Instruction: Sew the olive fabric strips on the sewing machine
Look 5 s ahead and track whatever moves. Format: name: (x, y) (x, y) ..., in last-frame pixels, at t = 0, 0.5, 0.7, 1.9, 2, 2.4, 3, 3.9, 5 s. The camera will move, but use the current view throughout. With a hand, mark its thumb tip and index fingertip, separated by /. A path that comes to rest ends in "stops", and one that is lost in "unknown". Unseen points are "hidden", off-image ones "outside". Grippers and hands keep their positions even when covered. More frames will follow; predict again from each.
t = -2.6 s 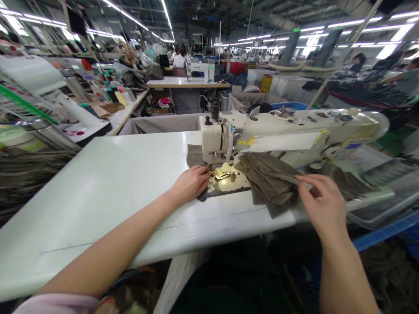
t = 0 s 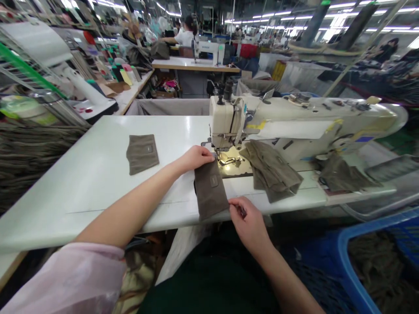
olive fabric piece with label: (210, 188) (213, 187) (213, 188) (210, 187) (209, 187) (209, 185) (210, 178) (209, 164) (205, 148)
left hand: (213, 158)/(212, 162) (214, 158)/(213, 162) (214, 159)/(211, 162) (216, 157)/(213, 160) (215, 157)/(213, 160) (215, 157)/(212, 159) (215, 213)/(222, 207) (219, 196)/(222, 187) (217, 169)/(219, 166)
right hand: (233, 205)/(228, 205) (235, 206)/(227, 199) (233, 209)/(224, 208) (228, 208)/(222, 209) (228, 209)/(222, 209) (230, 209)/(224, 210) (230, 211)/(221, 207) (270, 186)/(262, 179) (305, 186)/(296, 175)

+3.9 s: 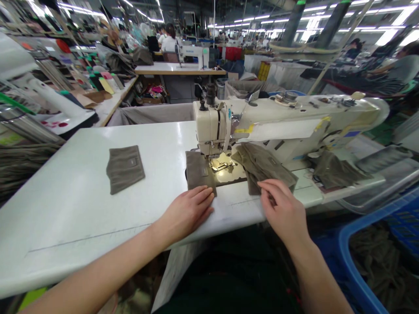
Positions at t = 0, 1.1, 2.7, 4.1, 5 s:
olive fabric piece with label: (200, 174) (194, 156) (160, 163) stops
olive fabric piece with label: (267, 166) (268, 167) hidden (206, 204) (203, 198)
left hand: (213, 208)/(215, 197) (209, 178)/(211, 174) (184, 195)/(191, 196) (204, 169)/(204, 172) (204, 166)/(201, 169)
right hand: (265, 192)/(256, 185) (301, 188)/(290, 177) unknown

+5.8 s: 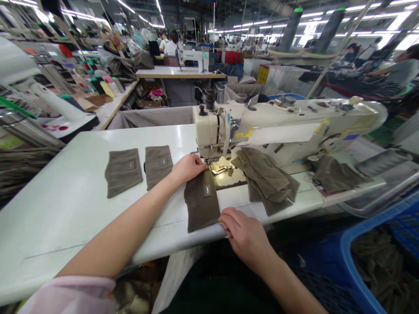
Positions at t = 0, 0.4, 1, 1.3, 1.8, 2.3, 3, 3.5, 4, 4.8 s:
olive fabric piece with label: (202, 200) (200, 193) (201, 187) (200, 180) (198, 172) (196, 164) (193, 156) (193, 154) (189, 152) (154, 158)
olive fabric piece with label: (264, 172) (264, 172) (264, 172) (264, 172) (264, 172) (264, 173) (264, 171) (265, 170) (271, 167) (212, 209)
left hand: (204, 167)/(200, 169) (210, 228)/(215, 221) (211, 221)/(215, 211) (212, 214)/(216, 205) (210, 203)/(213, 195) (207, 192)/(211, 185) (206, 178)/(209, 175) (206, 175)/(208, 172) (198, 175)/(202, 166) (197, 184)/(201, 178)
right hand: (228, 226)/(219, 226) (232, 232)/(217, 220) (227, 220)/(216, 213) (254, 200)/(245, 193) (287, 197)/(280, 186) (291, 192)/(283, 182) (291, 184)/(281, 177) (290, 182)/(284, 180) (302, 185)/(298, 175) (234, 247)/(235, 223)

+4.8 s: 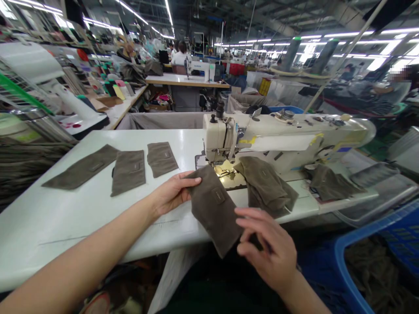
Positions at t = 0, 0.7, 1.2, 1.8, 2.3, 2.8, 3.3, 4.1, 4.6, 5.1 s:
olive fabric piece with label: (215, 208) (208, 213) (207, 201) (207, 204) (205, 203) (205, 199) (205, 189) (207, 185) (205, 179) (204, 171)
left hand: (203, 184)/(207, 178) (208, 181)/(206, 179) (206, 171)/(204, 173) (209, 172)/(205, 175) (209, 170)/(206, 173) (208, 169)/(204, 172) (213, 210)/(217, 207) (215, 220)/(218, 210) (214, 211)/(217, 203) (213, 201)/(216, 195)
right hand: (236, 238)/(237, 219) (223, 216)/(223, 218) (228, 218)/(228, 213) (228, 225)/(221, 225) (227, 224)/(220, 225) (226, 222)/(219, 224) (228, 227)/(219, 223) (245, 207)/(237, 201) (276, 190)/(279, 194) unknown

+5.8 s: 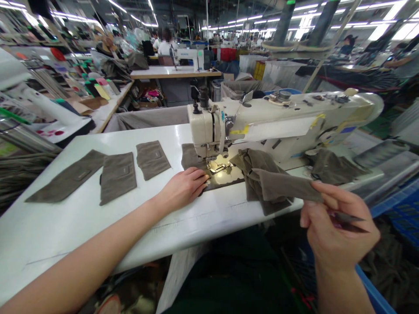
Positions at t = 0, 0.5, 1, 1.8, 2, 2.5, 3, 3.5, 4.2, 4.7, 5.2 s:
olive fabric piece with label: (192, 160) (191, 155) (189, 153) (159, 156) (146, 162) stops
olive fabric piece with label: (284, 187) (280, 188) (278, 191) (260, 242) (254, 259) (220, 220) (208, 207) (207, 200) (205, 206) (202, 201) (202, 200)
left hand: (206, 185)/(209, 180) (206, 177)/(207, 173) (205, 173)/(206, 170) (176, 174)/(177, 167) (189, 190)/(195, 181) (209, 213)/(207, 211) (191, 184)/(194, 178) (194, 177)/(194, 172) (206, 171)/(201, 174) (203, 168)/(200, 172) (203, 167)/(199, 172)
right hand: (303, 196)/(313, 185) (302, 194)/(307, 185) (303, 194)/(305, 189) (298, 200)/(278, 213) (262, 221)/(260, 225) (249, 199)/(253, 201) (240, 215)/(244, 217) (237, 217)/(239, 208) (228, 228)/(225, 225) (228, 223)/(219, 224) (228, 223)/(219, 224)

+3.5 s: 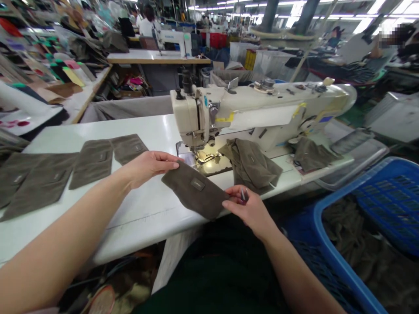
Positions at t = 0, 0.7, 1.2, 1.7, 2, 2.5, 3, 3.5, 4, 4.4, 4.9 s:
olive fabric piece with label: (196, 189) (194, 195) (191, 191) (191, 190) (190, 190) (190, 188) (189, 181) (187, 174) (186, 166) (183, 160) (181, 154)
left hand: (182, 167)/(183, 163) (194, 162)/(190, 165) (192, 159)/(188, 163) (192, 159)/(188, 163) (191, 158)/(188, 162) (189, 157)/(185, 154) (195, 216)/(205, 206) (200, 206)/(204, 197) (199, 196)/(203, 188) (197, 189)/(201, 182) (195, 179)/(199, 174)
right hand: (224, 203)/(226, 195) (216, 213)/(214, 211) (216, 209)/(208, 210) (216, 209)/(207, 211) (214, 209)/(206, 212) (214, 209)/(206, 210) (219, 211)/(207, 208) (216, 202)/(206, 198) (212, 192)/(203, 190) (210, 187)/(201, 182) (217, 197)/(206, 191)

